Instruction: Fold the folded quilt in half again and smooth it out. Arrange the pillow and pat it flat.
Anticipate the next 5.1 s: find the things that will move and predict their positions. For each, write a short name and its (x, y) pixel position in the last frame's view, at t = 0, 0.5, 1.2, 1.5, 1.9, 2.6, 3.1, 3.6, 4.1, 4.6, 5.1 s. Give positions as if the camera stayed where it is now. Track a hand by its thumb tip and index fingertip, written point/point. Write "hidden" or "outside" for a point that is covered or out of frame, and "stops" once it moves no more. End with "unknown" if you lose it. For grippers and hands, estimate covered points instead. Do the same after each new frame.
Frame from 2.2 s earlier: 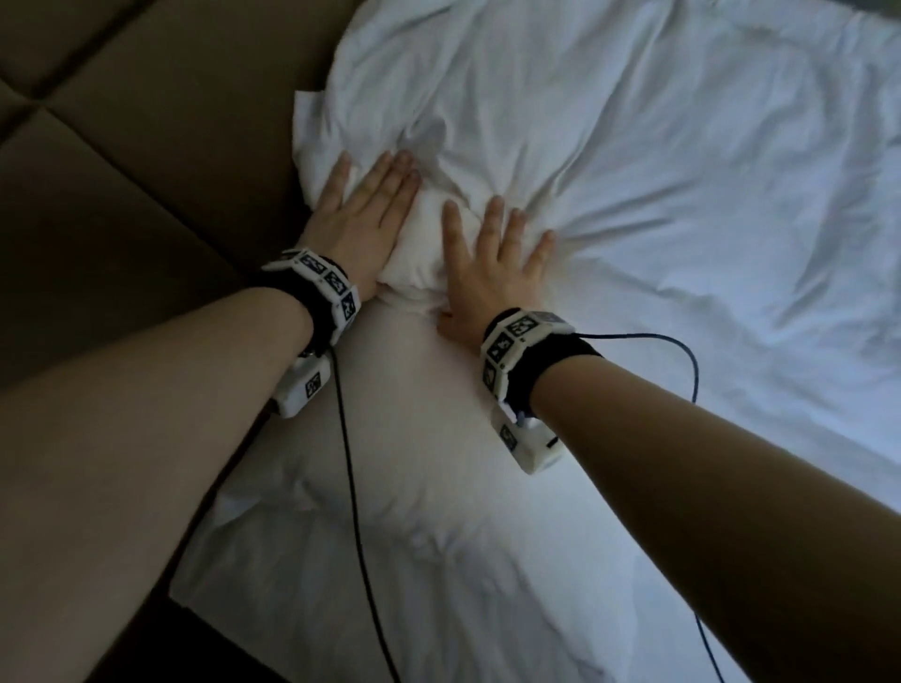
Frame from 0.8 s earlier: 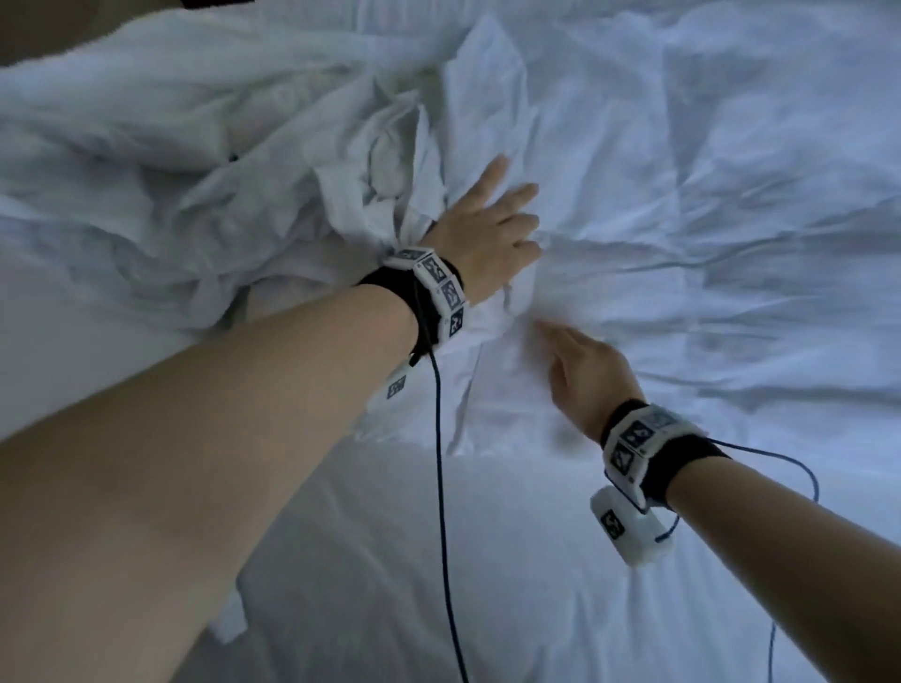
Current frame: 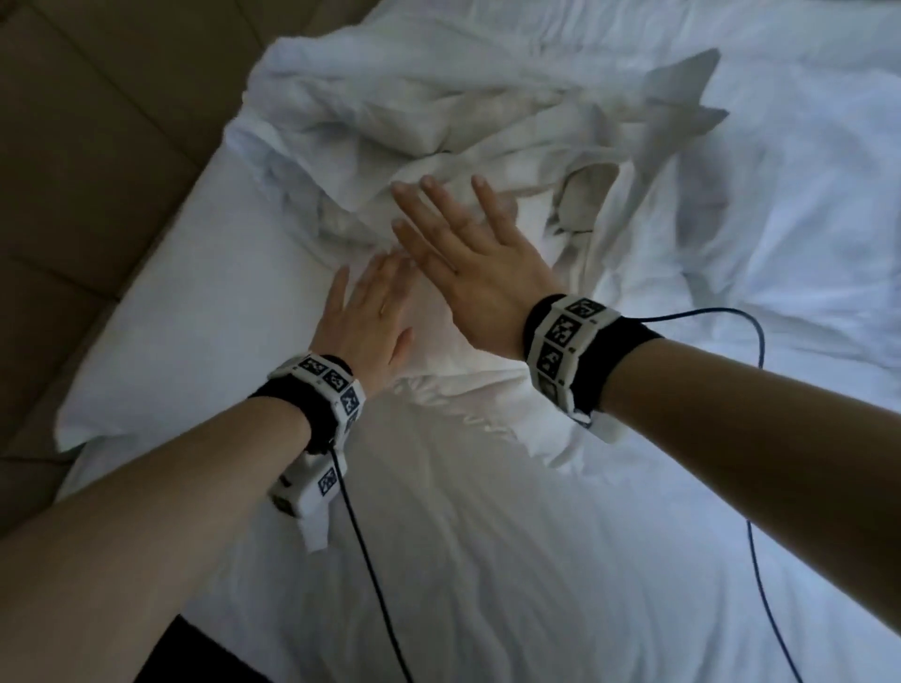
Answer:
white quilt: (676, 225) (583, 198) (682, 158) (759, 170) (701, 263) (739, 265) (755, 267) (819, 336) (720, 381) (688, 377) (787, 239)
left hand: (409, 332)/(408, 264) (379, 265)/(305, 200) (478, 41)/outside (643, 78)/outside (580, 237)/(584, 176) (613, 353)/(617, 250) (600, 299)/(625, 261) (513, 354)/(566, 316) (431, 422)/(473, 353) (394, 383)/(398, 345) (439, 477)/(425, 439)
right hand: (461, 274)/(411, 217) (438, 219)/(429, 118) (588, 126)/(594, 68) (673, 125)/(732, 34) (683, 195)/(684, 145) (729, 345)/(690, 242) (731, 287)/(713, 248) (688, 398)/(679, 361) (649, 528)/(625, 425) (632, 486)/(615, 417) (709, 603)/(672, 537)

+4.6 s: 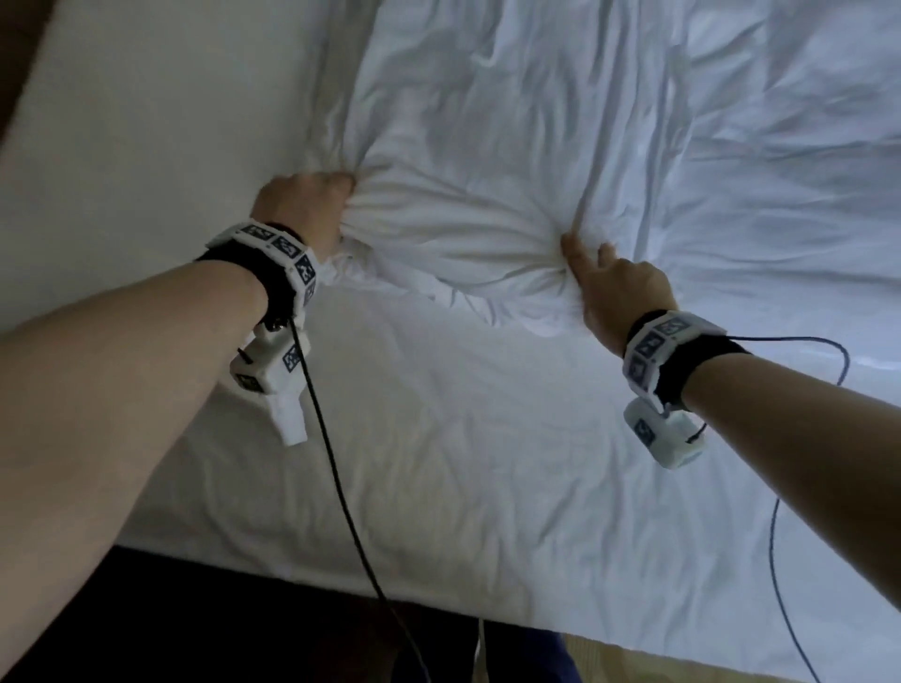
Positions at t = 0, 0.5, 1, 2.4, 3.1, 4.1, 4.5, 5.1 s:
white quilt: (633, 162) (679, 100) (679, 100) (679, 100) (679, 100) outside outside outside
left hand: (349, 239)/(345, 199) (417, 321)/(393, 293) unknown
right hand: (593, 293)/(570, 234) (672, 356)/(633, 321) outside unknown

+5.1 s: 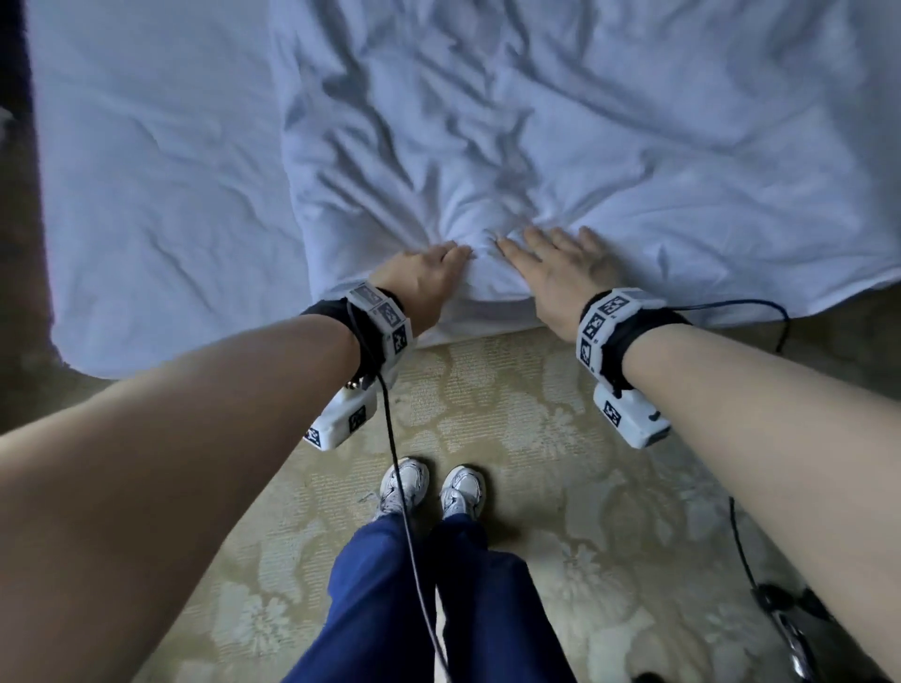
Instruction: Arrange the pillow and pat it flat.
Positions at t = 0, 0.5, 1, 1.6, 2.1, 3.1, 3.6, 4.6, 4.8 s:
white quilt: (549, 127) outside outside outside outside outside outside outside outside
left hand: (434, 285)/(461, 245) outside outside outside outside outside outside outside outside
right hand: (545, 292)/(505, 234) outside outside outside outside outside outside outside outside

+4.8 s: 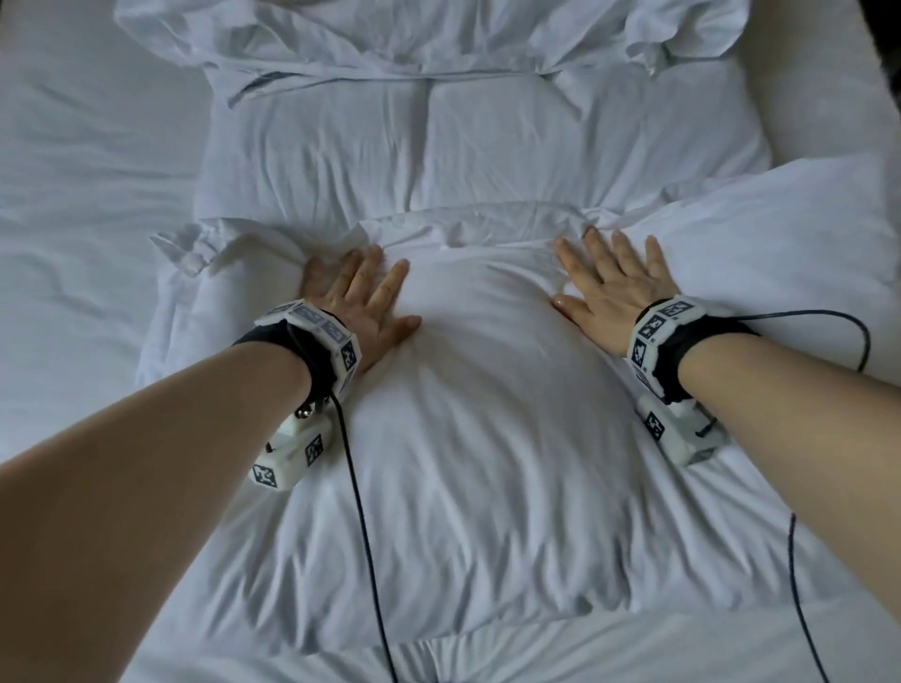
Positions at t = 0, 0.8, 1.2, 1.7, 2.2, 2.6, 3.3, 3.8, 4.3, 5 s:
white quilt: (479, 253) (492, 177) (492, 177) (483, 124) (464, 142) (491, 103) (538, 171) (519, 235) (504, 202) (508, 217)
left hand: (418, 312)/(403, 259) (415, 140)/outside (386, 131)/outside (379, 101)/outside (362, 29)/(357, 9) outside (476, 189)/(461, 100) (414, 274)/(344, 192) (394, 185)/(321, 190) (442, 224)/(389, 177)
right hand: (555, 293)/(562, 238) (639, 104)/outside (622, 14)/outside (571, 93)/outside (588, 32)/outside outside (640, 147)/(630, 89) (661, 267)/(678, 160) (697, 177)/(699, 171) (661, 203)/(640, 165)

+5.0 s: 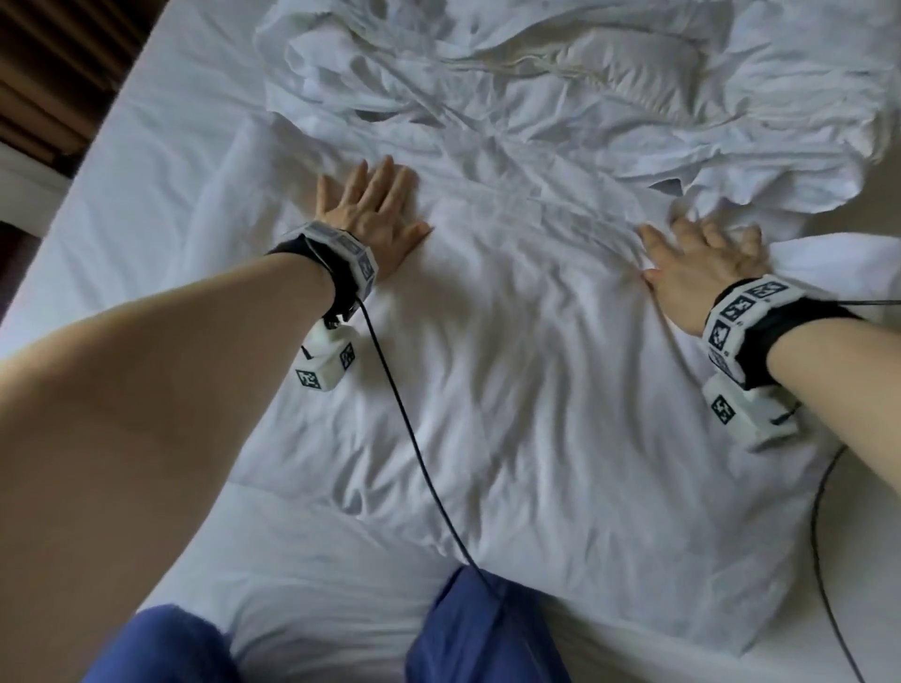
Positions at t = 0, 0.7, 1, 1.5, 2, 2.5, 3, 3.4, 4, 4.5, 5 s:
white quilt: (542, 232) (575, 153) stops
left hand: (431, 222)/(410, 168) (180, 367)/(179, 294) outside unknown
right hand: (650, 266)/(649, 223) (353, 382)/(372, 342) outside unknown

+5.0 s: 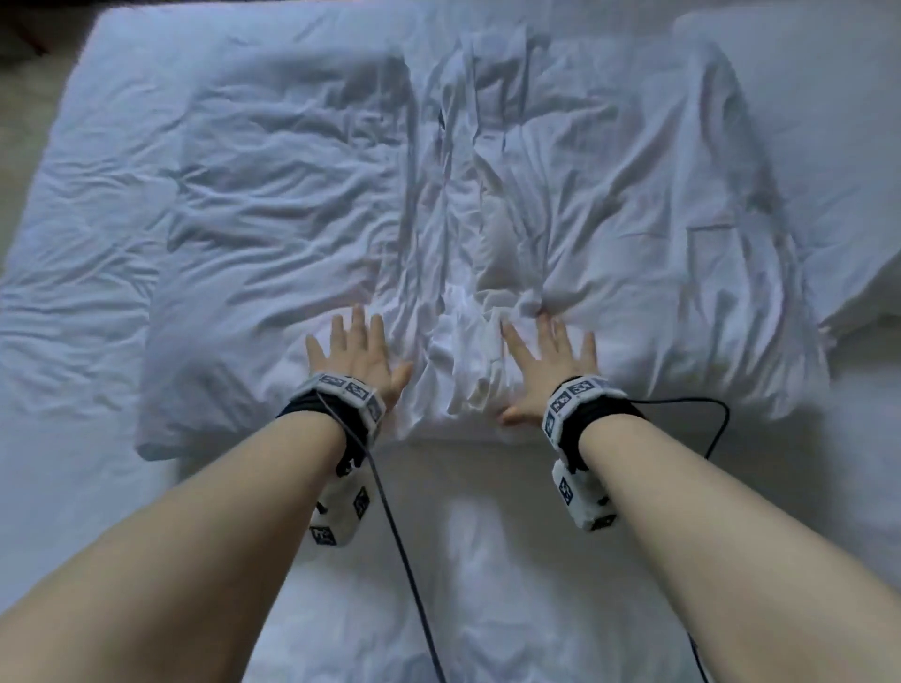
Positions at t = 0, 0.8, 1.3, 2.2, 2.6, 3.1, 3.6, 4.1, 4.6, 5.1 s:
white quilt: (472, 246) (417, 318) (430, 318) (589, 299) (581, 310) (560, 331) (498, 341) (465, 335) (476, 320) (372, 324)
left hand: (409, 356)/(375, 310) (430, 378)/(402, 333) (445, 381)/(419, 334) (625, 358)/(611, 318) (620, 374)/(605, 332) (613, 407)/(609, 365) (559, 405)/(559, 364) (562, 287)/(628, 307) (573, 254)/(563, 251) (360, 270)/(373, 259)
right hand: (495, 415)/(511, 316) (458, 393)/(446, 340) (456, 441)/(448, 389) (667, 368)/(688, 325) (720, 365)/(794, 331) (751, 364)/(819, 331) (670, 346)/(669, 302) (525, 392)/(507, 382) (551, 329)/(600, 286) (351, 354)/(376, 303)

